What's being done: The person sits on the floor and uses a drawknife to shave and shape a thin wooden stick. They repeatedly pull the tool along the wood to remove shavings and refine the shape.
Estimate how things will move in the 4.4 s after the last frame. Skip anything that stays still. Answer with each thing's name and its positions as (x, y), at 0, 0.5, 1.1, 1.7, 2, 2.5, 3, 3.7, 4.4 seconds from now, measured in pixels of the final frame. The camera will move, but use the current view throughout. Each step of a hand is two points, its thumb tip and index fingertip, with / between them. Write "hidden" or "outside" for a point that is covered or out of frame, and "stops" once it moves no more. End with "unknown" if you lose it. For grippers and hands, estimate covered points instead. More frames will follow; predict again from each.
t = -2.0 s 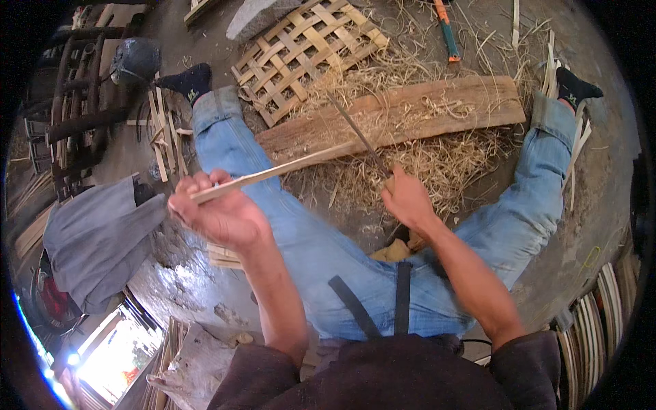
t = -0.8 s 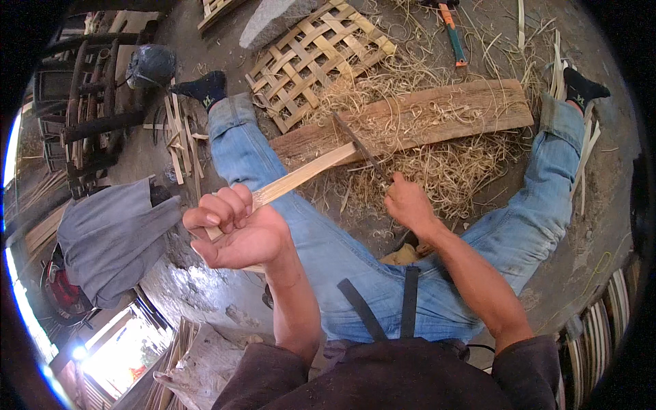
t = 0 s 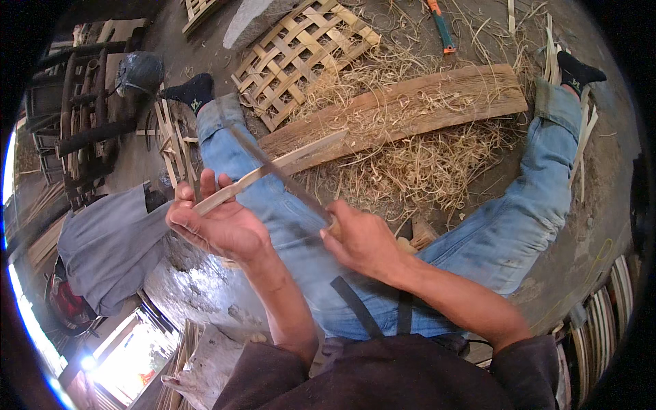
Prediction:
long knife with wooden handle: (292, 184) (310, 192) (347, 175) (318, 187) (340, 171) (360, 159) (368, 153) (335, 171) (360, 152)
thin pale wooden strip: (269, 168) (280, 182) (290, 187) (276, 182) (266, 184) (261, 180) (261, 179) (279, 187) (278, 188)
left hand: (170, 216)/(186, 200) (197, 243)/(237, 221) (226, 267)/(260, 232) (204, 262)/(229, 206) (191, 247)/(218, 210) (181, 231)/(209, 204) (179, 244)/(205, 206) (218, 274)/(245, 226) (218, 276)/(248, 224)
right hand: (332, 226)/(343, 212) (343, 230)/(355, 212) (372, 206)/(379, 190) (333, 225)/(344, 208) (353, 207)/(361, 197) (378, 197)/(387, 187) (388, 187)/(397, 172) (370, 203)/(368, 183) (391, 186)/(392, 168)

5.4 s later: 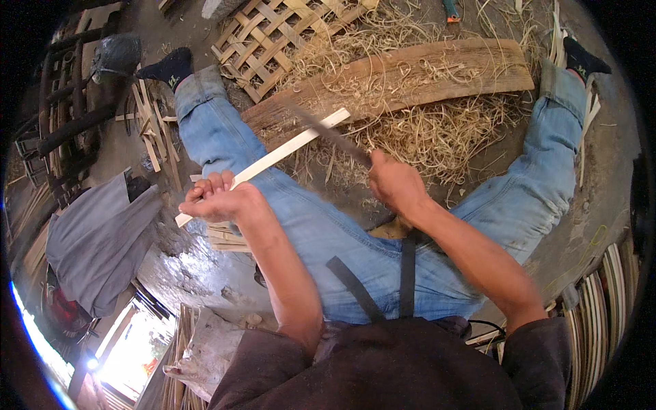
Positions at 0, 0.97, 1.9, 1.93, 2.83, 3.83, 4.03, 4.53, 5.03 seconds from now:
long knife with wooden handle: (344, 145) (364, 139) (357, 152) (355, 154) (377, 181) (400, 159) (396, 151) (374, 233) (367, 234)
thin pale wooden strip: (262, 164) (302, 196) (332, 218) (330, 218) (339, 249) (341, 251) (337, 252) (339, 248) (342, 254)
left hand: (177, 207)/(200, 194) (274, 258)/(289, 220) (331, 226)/(345, 222) (331, 229)/(345, 224) (339, 257)/(348, 234) (333, 260)/(355, 250) (336, 261)/(352, 246) (340, 255)/(356, 235) (338, 256)/(347, 229)
right hand: (373, 177)/(381, 165) (362, 157)/(374, 159) (409, 193)/(415, 181) (409, 195)/(415, 184) (442, 208)/(449, 192) (444, 208)/(445, 191) (444, 206)/(445, 192) (434, 224)/(434, 218) (438, 218)/(438, 209)

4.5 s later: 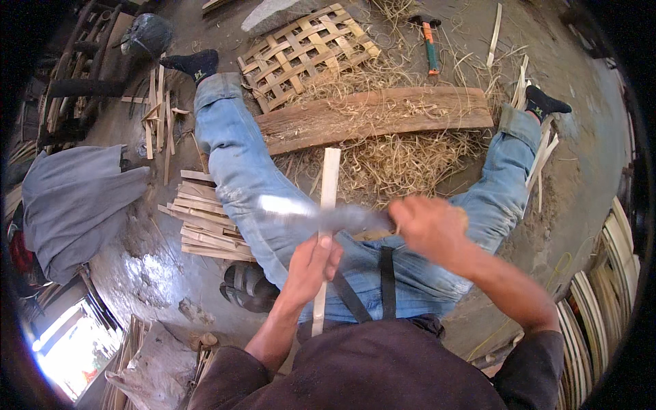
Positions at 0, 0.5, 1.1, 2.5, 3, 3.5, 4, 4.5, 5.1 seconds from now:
long knife with wooden handle: (359, 218) (352, 220) (398, 134) (408, 130) (411, 111) (410, 113) (409, 112) (402, 114) (417, 120)
thin pale wooden strip: (326, 232) (329, 236) (338, 242) (545, 172) hidden hidden hidden hidden hidden
thin pale wooden strip: hidden hidden hidden hidden (191, 179) (204, 175) (209, 173) (190, 201) (219, 112)
left hand: (329, 232)/(340, 226) (328, 231)/(334, 217) (332, 229)/(355, 229) (308, 115)/(310, 113) (221, 159)/(224, 157) (237, 170)/(224, 174) (242, 169)/(224, 181) (201, 199)/(204, 196) (179, 107)/(181, 89)
right hand: (408, 215)/(409, 207) (412, 210)/(412, 201) (422, 175)/(426, 162) (532, 190)/(538, 192) (411, 167)/(426, 155) (413, 164)/(425, 152) (412, 165)/(425, 152) (411, 158)/(418, 144) (413, 146)/(419, 140)

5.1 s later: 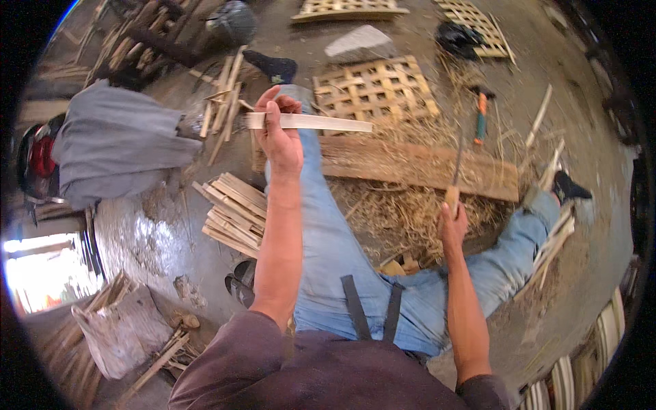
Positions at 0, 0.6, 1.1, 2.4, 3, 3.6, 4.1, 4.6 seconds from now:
long knife with wooden handle: (455, 182) (449, 185) (387, 197) (392, 197) (395, 196) (333, 209) (346, 204) (365, 201)
thin pale wooden strip: (308, 122) (381, 156) (382, 161) (356, 173) (334, 169) stops
left hand: (272, 102)/(277, 88) (289, 112)/(329, 109) (291, 143)/(325, 145) (258, 182)/(286, 181) (246, 161)/(254, 154) (252, 169)/(253, 164) (255, 170)/(255, 168) (256, 167)/(257, 163)
right hand: (445, 205)/(451, 201) (440, 204)/(444, 199) (390, 228)/(396, 214) (390, 220)/(398, 219) (389, 220)/(398, 216) (347, 251)/(354, 237) (365, 239)/(371, 224) (381, 234)/(388, 226)

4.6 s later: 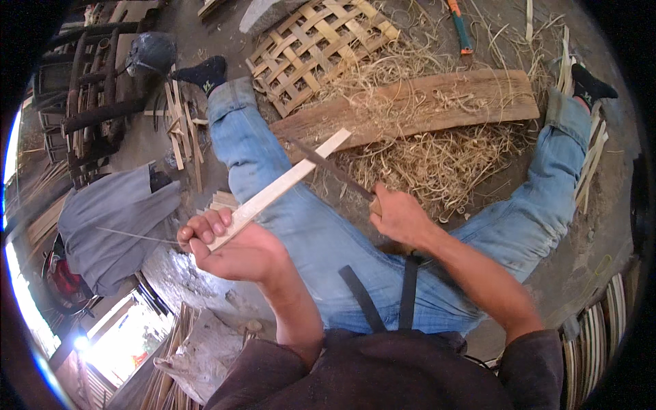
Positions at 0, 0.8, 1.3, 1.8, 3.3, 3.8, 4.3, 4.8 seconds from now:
long knife with wooden handle: (346, 180) (295, 217) (359, 178) (381, 150) (339, 181) (366, 162) (320, 193) (350, 170)
thin pale wooden strip: (277, 189) (288, 188) (297, 192) (301, 197) (278, 192) (281, 187) (270, 189) (274, 189)
left hand: (191, 235)/(188, 234) (190, 248)/(207, 238) (199, 274)/(215, 255) (210, 281)/(226, 259) (189, 272)/(207, 255) (185, 264)/(203, 250) (185, 234)/(184, 231) (187, 235)/(186, 234)
right hand: (381, 206)/(387, 193) (334, 239)/(342, 224) (380, 212)/(387, 199) (403, 188)/(408, 177) (367, 201)/(373, 191) (391, 193)/(398, 181) (347, 226)/(353, 216) (368, 206)/(374, 194)

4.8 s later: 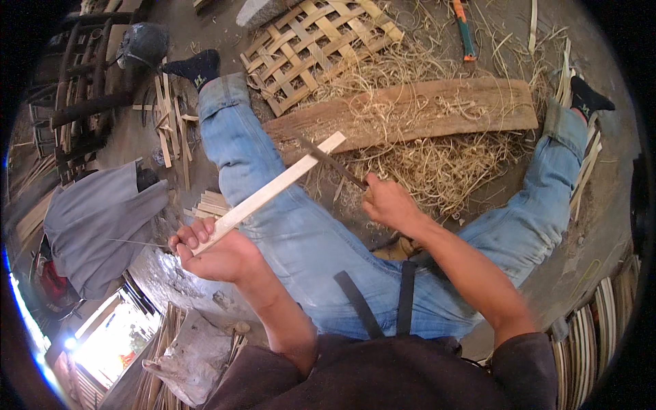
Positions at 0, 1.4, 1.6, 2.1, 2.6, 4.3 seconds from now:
long knife with wooden handle: (344, 172) (405, 141) (443, 111) (405, 84) (393, 183) (279, 205)
thin pale wooden strip: (268, 193) (319, 190) (352, 170) (301, 146) (249, 167) (252, 192)
left hand: (176, 243)/(175, 242) (208, 257)/(206, 249) (232, 247)/(228, 233) (291, 132)/(288, 120) (242, 147)/(224, 127) (176, 244)/(180, 242)
right hand: (362, 210)/(369, 197) (359, 165)/(370, 155) (378, 142)/(394, 123) (375, 168)/(397, 135) (392, 213)/(402, 188) (321, 245)/(325, 218)

